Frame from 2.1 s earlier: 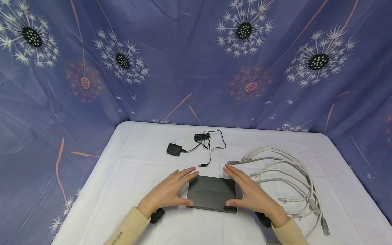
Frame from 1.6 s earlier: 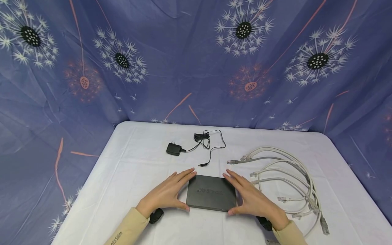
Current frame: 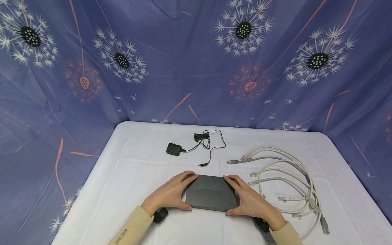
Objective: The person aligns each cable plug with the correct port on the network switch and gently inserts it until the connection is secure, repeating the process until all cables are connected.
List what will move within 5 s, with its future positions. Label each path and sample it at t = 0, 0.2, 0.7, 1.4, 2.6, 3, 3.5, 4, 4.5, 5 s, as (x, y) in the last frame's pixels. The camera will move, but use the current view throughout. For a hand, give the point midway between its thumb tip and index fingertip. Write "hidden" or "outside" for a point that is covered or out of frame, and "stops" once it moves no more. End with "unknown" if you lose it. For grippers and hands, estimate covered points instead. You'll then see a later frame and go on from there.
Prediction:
dark gray network switch: (211, 193) (210, 191) (210, 184) (210, 174) (207, 163) (206, 161) (203, 162) (202, 165) (202, 168) (201, 169)
left hand: (198, 192) (197, 190) (196, 184) (195, 172) (196, 160) (197, 158) (194, 156) stops
right hand: (228, 194) (228, 192) (228, 187) (230, 179) (225, 170) (222, 170) (220, 171) (224, 167) (221, 171) (219, 173)

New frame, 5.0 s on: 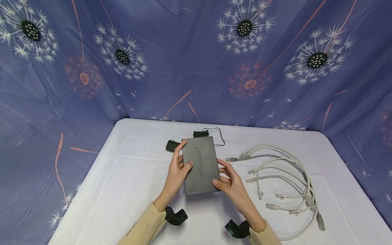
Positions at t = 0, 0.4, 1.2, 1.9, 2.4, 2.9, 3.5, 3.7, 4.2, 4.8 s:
dark gray network switch: (201, 165) (200, 165) (195, 164) (189, 165) (187, 166) (186, 168) stops
left hand: (192, 152) (193, 152) (192, 152) (187, 153) (185, 153) (185, 155) (184, 156) stops
right hand: (218, 170) (217, 170) (211, 171) (214, 165) (217, 159) (215, 159) (213, 159) (213, 159) (213, 160) (216, 159)

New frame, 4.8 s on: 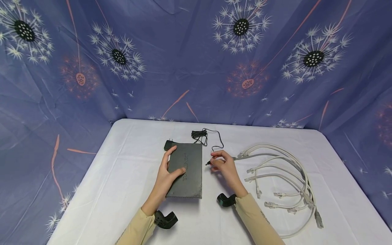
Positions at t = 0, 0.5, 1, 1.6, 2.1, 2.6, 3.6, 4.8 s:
dark gray network switch: (185, 170) (185, 171) (186, 171) (188, 173) stops
right hand: (215, 158) (218, 155) (219, 153) (219, 152) (219, 151) (217, 151) stops

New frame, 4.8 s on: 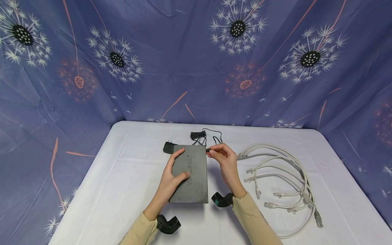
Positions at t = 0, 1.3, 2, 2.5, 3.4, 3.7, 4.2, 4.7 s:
right hand: (214, 150) (225, 150) (241, 155) (243, 158) stops

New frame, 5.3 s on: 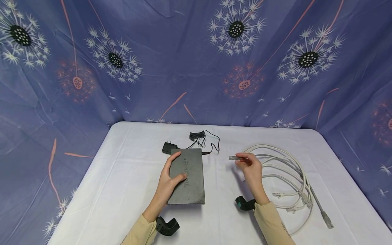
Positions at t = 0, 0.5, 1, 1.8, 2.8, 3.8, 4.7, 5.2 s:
gray ethernet cable: (291, 167) (292, 169) (292, 170) (291, 170) (283, 171) (275, 171) stops
right hand: (240, 159) (239, 160) (238, 159) (234, 160) (226, 160) (219, 161) stops

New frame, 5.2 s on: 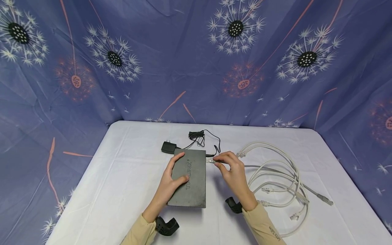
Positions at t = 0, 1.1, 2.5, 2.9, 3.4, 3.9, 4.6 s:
right hand: (218, 161) (216, 161) (216, 161) (215, 161) (215, 161) (218, 158) (230, 154)

